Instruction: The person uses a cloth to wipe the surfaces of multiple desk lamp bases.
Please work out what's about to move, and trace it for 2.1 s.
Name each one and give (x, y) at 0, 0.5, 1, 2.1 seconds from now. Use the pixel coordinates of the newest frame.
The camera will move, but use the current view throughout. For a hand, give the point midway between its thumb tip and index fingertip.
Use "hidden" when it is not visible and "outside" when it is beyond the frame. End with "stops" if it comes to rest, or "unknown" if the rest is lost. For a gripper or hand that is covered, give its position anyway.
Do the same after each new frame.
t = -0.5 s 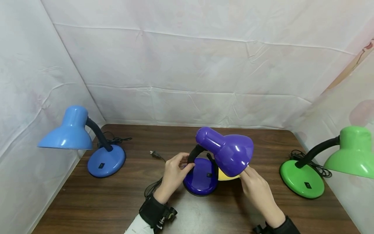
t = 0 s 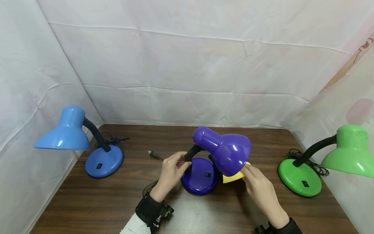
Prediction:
purple desk lamp: (214, 155) (210, 154) (197, 152) (175, 145)
left hand: (189, 160) (184, 158) (176, 155) (163, 142)

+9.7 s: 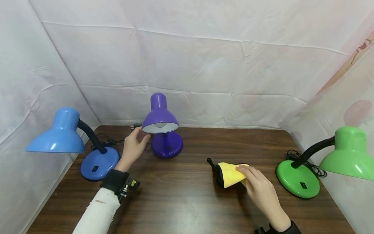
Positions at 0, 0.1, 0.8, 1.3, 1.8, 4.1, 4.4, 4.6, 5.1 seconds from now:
blue desk lamp: (75, 141) (75, 141) (75, 141) (75, 141) (75, 141) hidden hidden (141, 171) (156, 170)
left hand: (146, 131) (140, 133) (94, 143) (86, 139) (92, 137) unknown

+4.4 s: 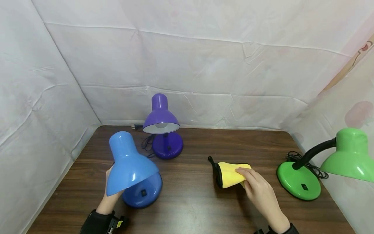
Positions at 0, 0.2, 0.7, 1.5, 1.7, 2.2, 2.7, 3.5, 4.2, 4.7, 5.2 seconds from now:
blue desk lamp: hidden (142, 171) (157, 171) (182, 170) (191, 169) (205, 168) (210, 168) (209, 168) (209, 168) (210, 167) (213, 164)
yellow cloth with black trim: (231, 175) (231, 175) (232, 174) (235, 171) (235, 169) (239, 166) (238, 177) hidden hidden hidden (204, 162)
right hand: (243, 177) (242, 177) (244, 174) (246, 170) (246, 168) (243, 163) (235, 162) (233, 163) (228, 161) (227, 160) (224, 164)

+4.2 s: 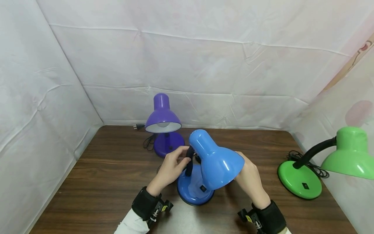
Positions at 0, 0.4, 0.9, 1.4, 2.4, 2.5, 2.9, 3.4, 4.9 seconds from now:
yellow cloth with black trim: hidden hidden (205, 161) (203, 162) (203, 166) (203, 165) (202, 164) (206, 173) (208, 181)
right hand: (229, 160) (228, 159) (225, 163) (222, 167) (203, 177) (203, 175) (204, 175) (209, 185) (197, 197)

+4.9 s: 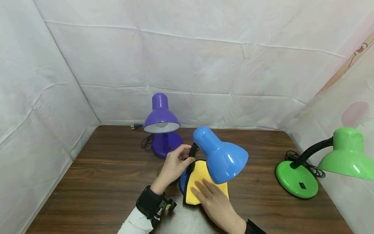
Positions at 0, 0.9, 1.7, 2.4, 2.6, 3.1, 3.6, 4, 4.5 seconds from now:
yellow cloth with black trim: (206, 181) (208, 182) (215, 191) (204, 180) (204, 179) (208, 183) (217, 192) (215, 190) (206, 181)
right hand: (196, 197) (198, 197) (204, 208) (192, 193) (191, 191) (197, 198) (206, 210) (204, 207) (194, 195)

